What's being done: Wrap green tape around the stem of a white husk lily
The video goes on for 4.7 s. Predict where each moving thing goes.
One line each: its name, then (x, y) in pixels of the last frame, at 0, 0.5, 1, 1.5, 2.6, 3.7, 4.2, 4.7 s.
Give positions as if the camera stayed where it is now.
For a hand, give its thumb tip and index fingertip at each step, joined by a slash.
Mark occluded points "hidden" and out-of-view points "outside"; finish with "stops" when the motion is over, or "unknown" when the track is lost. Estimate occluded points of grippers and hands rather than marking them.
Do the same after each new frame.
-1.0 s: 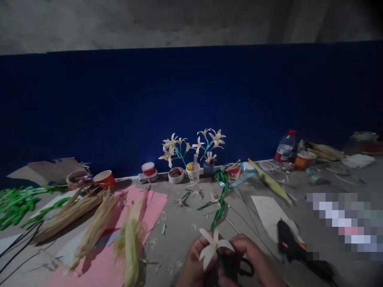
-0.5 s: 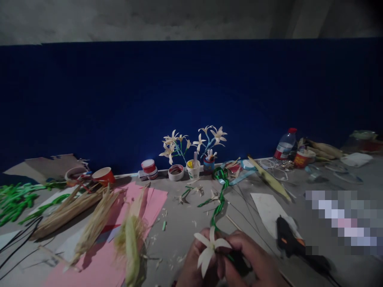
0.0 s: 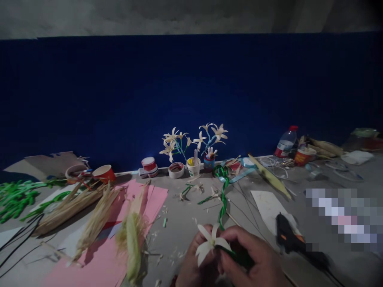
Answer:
white husk lily: (212, 242) (212, 239) (212, 236) (211, 239) (218, 232) (221, 227) (220, 225) (218, 225)
left hand: (214, 250)/(215, 247) (213, 247)/(213, 243) (214, 242)/(218, 251) (215, 248)/(217, 261) (216, 248)/(219, 248) (220, 237)/(216, 238) (220, 237)/(223, 244) (219, 247)/(224, 248)

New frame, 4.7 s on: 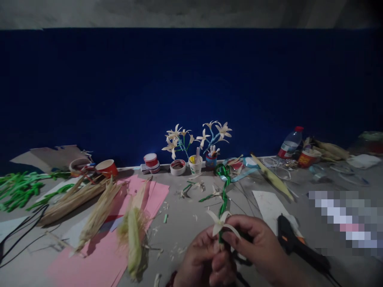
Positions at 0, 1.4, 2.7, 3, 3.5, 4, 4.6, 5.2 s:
white husk lily: (220, 224) (226, 225) (234, 221) (241, 217) (229, 223) (223, 230) (217, 230) (217, 233)
left hand: (220, 246)/(226, 247) (217, 236)/(218, 236) (190, 219)/(190, 225) (159, 215)/(160, 211) (210, 236)/(211, 235) (220, 234)/(219, 236) (220, 234)/(218, 236) (220, 239)/(223, 235)
right hand: (222, 232)/(220, 239) (223, 232)/(223, 240) (231, 222)/(238, 231) (240, 217)/(243, 224) (228, 229)/(231, 235) (225, 239)/(226, 243) (221, 235)/(224, 243) (220, 238)/(221, 242)

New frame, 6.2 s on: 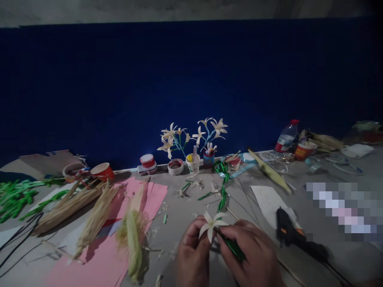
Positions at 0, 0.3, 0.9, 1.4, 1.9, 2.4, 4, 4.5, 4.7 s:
white husk lily: (212, 225) (211, 225) (211, 226) (211, 224) (212, 222) (211, 223) (212, 233) (210, 226) (208, 223)
right hand: (223, 235)/(219, 235) (223, 237)/(219, 238) (217, 234)/(221, 243) (216, 236)/(220, 239) (214, 235)/(217, 240) (218, 233)/(220, 241) (219, 237)/(230, 247) (220, 235)/(226, 247) (220, 232)/(219, 242)

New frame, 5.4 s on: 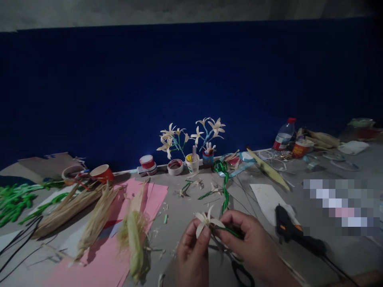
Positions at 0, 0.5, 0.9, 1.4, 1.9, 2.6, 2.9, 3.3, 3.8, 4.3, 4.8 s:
left hand: (204, 228)/(201, 219) (206, 225)/(205, 218) (202, 226)/(201, 221) (201, 228)/(200, 222) (201, 226)/(201, 219) (209, 227)/(208, 216) (209, 227)/(209, 218) (209, 227)/(208, 222) (212, 230)/(208, 222) (212, 233)/(208, 218) (214, 233)/(215, 226)
right hand: (217, 231)/(220, 236) (222, 231)/(227, 230) (236, 217)/(241, 225) (250, 202)/(253, 218) (244, 211)/(246, 210) (213, 233)/(221, 236) (218, 230)/(223, 235) (214, 234)/(216, 237) (217, 234)/(217, 239) (216, 231)/(220, 240) (223, 237)/(230, 232)

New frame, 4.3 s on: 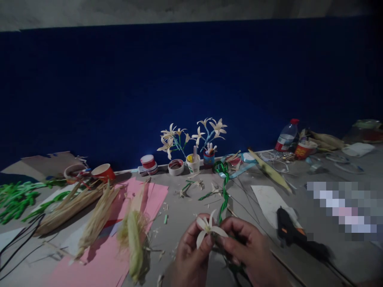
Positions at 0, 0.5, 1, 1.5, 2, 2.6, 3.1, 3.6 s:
left hand: (212, 235)/(208, 220) (214, 236)/(215, 229) (216, 238)/(216, 228) (213, 238)/(211, 222) (211, 236)/(210, 228) (210, 230)/(208, 229) (207, 233)/(204, 219) (209, 234)/(205, 225)
right hand: (216, 234)/(220, 243) (223, 240)/(230, 235) (217, 241)/(226, 242) (218, 241)/(221, 250) (218, 239)/(215, 245) (212, 236)/(215, 238) (211, 239)/(213, 232) (217, 240)/(211, 242)

